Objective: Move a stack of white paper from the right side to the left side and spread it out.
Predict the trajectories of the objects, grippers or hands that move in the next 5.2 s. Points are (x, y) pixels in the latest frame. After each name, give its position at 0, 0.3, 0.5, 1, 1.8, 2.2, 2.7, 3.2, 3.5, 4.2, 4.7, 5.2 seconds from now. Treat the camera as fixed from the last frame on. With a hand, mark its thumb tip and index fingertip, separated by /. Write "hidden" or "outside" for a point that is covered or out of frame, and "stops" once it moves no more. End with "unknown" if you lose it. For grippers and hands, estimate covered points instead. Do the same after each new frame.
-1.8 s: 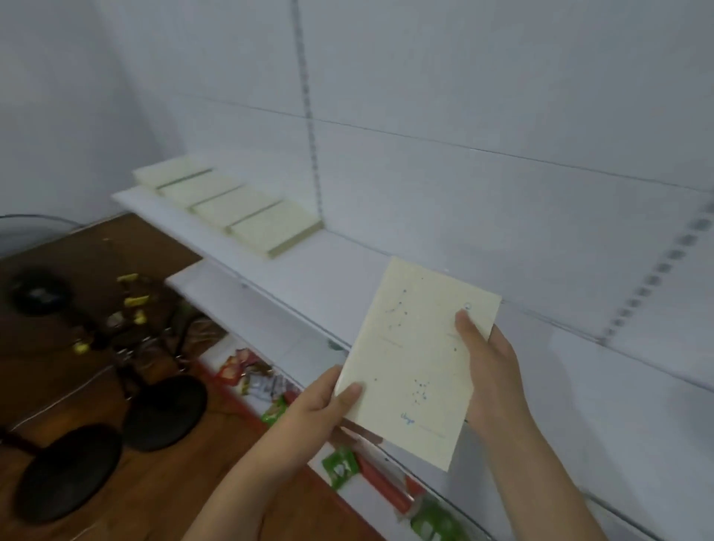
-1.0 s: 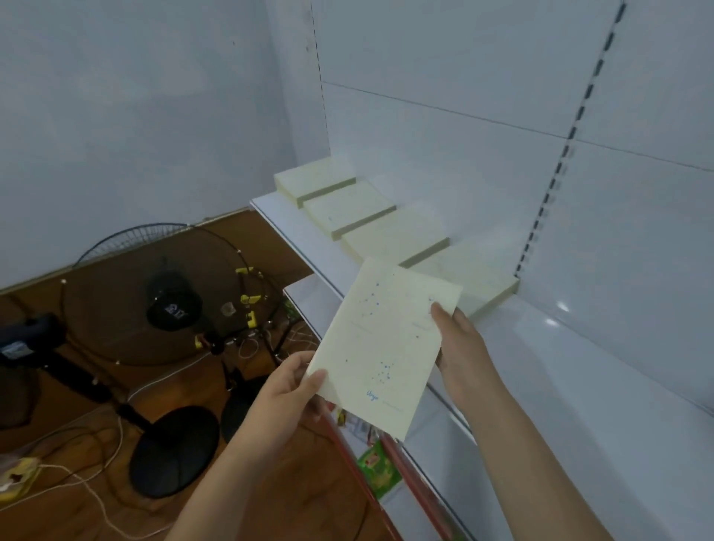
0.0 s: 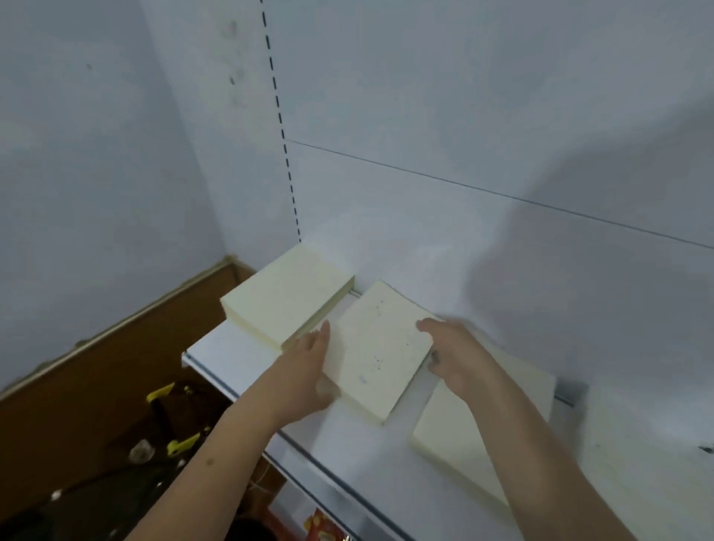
left hand: (340, 391)/(326, 315) (342, 392)/(334, 306) (363, 366)/(347, 280) outside unknown
right hand: (413, 325)/(412, 324) (400, 313)/(402, 316) (414, 299)/(434, 309) outside unknown

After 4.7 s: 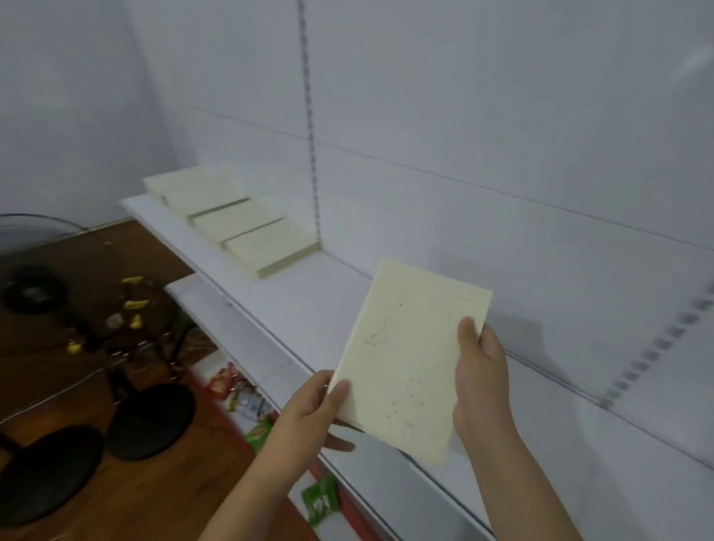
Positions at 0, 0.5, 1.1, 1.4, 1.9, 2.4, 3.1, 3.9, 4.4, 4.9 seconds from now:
cream notebooks with pink dots: (411, 357) (266, 300) (221, 236) (225, 219) (236, 222) stops
left hand: (345, 380)/(355, 379) (213, 320)/(225, 318) (182, 243)/(188, 236) (188, 213)/(191, 206) (205, 231)/(219, 196) (243, 185)/(262, 171) (430, 442)/(481, 414) outside outside outside
right hand: (466, 318)/(446, 319) (304, 266)/(289, 270) (252, 218)/(243, 218) (253, 206)/(246, 202) (236, 190)/(254, 207) (264, 151)/(290, 163) (516, 351)/(651, 382) unknown

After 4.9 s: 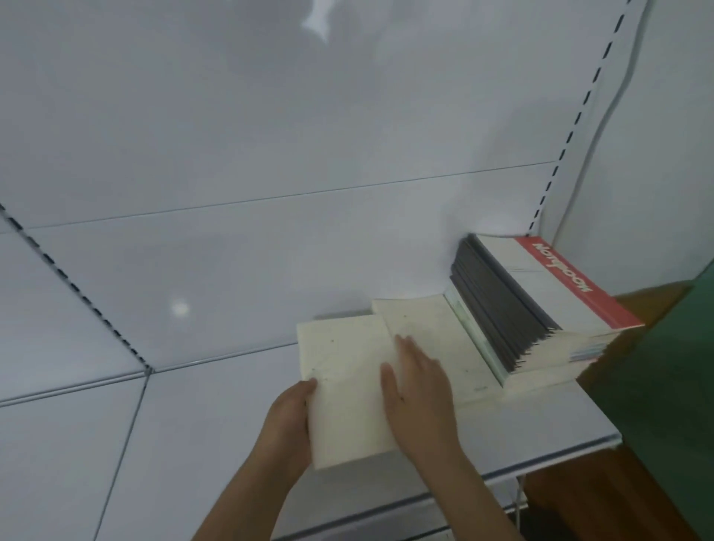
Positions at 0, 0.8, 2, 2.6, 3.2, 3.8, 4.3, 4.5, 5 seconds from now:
cream notebooks with green constellations: (351, 387) (273, 401) outside outside outside outside outside stops
left hand: (317, 384)/(336, 385) (260, 397)/(272, 389) outside outside outside outside outside outside outside
right hand: (384, 362)/(398, 332) (288, 416)/(280, 394) outside outside outside outside outside outside outside

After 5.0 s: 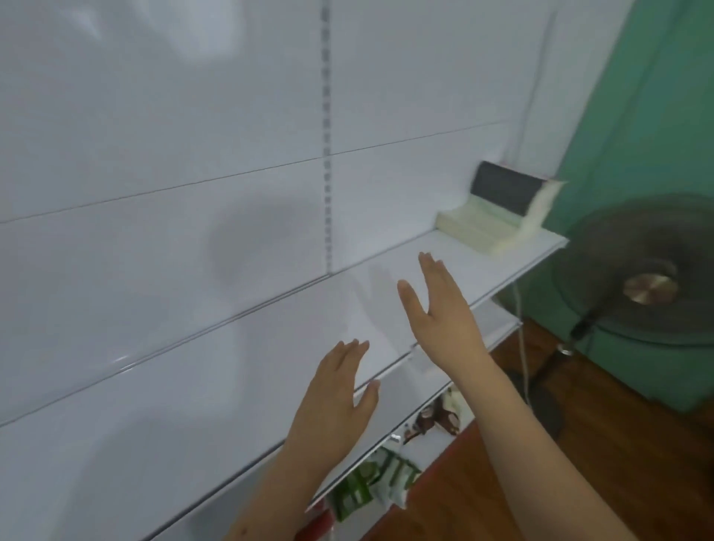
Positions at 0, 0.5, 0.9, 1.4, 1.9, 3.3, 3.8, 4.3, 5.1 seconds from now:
cream notebooks with faint yellow pattern: (480, 223) (480, 223) (480, 223) (480, 223) (451, 233) (423, 261) (279, 420) outside hidden
left hand: (376, 375)/(367, 333) (500, 308)/(491, 281) (491, 261)/(483, 244) (485, 245)/(480, 237) (453, 226)/(449, 224) (421, 274)/(416, 281) (264, 477)/(260, 472) outside unknown
right hand: (402, 282)/(424, 251) (535, 245)/(549, 226) (499, 221)/(511, 205) (490, 248)/(492, 243) (494, 226)/(485, 227) (417, 224)/(410, 230) (260, 325)/(238, 337) outside unknown

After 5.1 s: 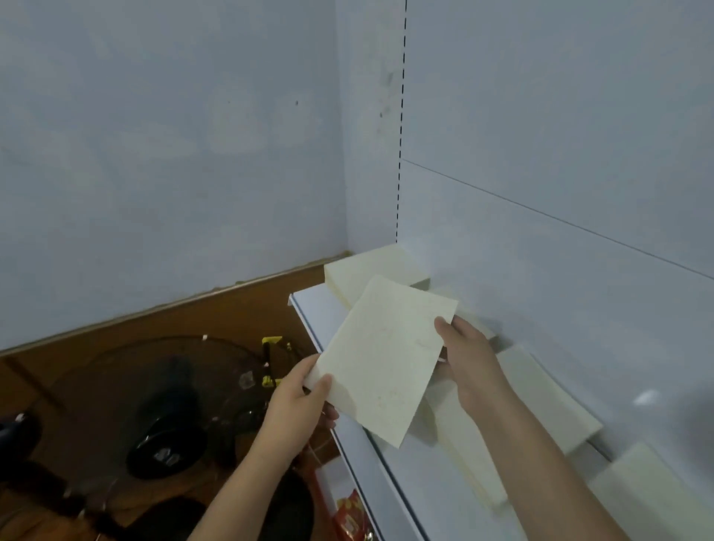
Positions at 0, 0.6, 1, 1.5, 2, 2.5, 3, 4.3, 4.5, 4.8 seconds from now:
cream notebooks with faint yellow pattern: (382, 357) (371, 277) (370, 274) stops
left hand: (328, 374)/(330, 353) (333, 287)/(342, 258) (342, 269)/(356, 226) (564, 417)/(594, 392) unknown
right hand: (437, 320)/(423, 314) (384, 261)/(384, 262) (393, 248)/(409, 257) (625, 347)/(659, 346) unknown

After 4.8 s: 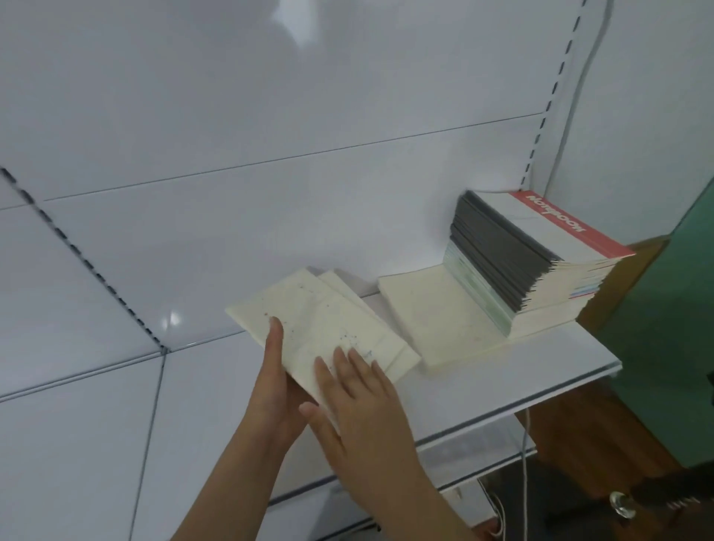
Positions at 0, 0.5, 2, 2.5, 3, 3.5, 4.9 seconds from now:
cream notebooks with blue dots: (321, 338) (131, 428) outside outside outside hidden hidden
left hand: (284, 322)/(328, 324) (122, 441)/(126, 400) unknown
right hand: (309, 395)/(318, 363) (150, 338)/(178, 317) outside outside outside outside outside/(228, 501)

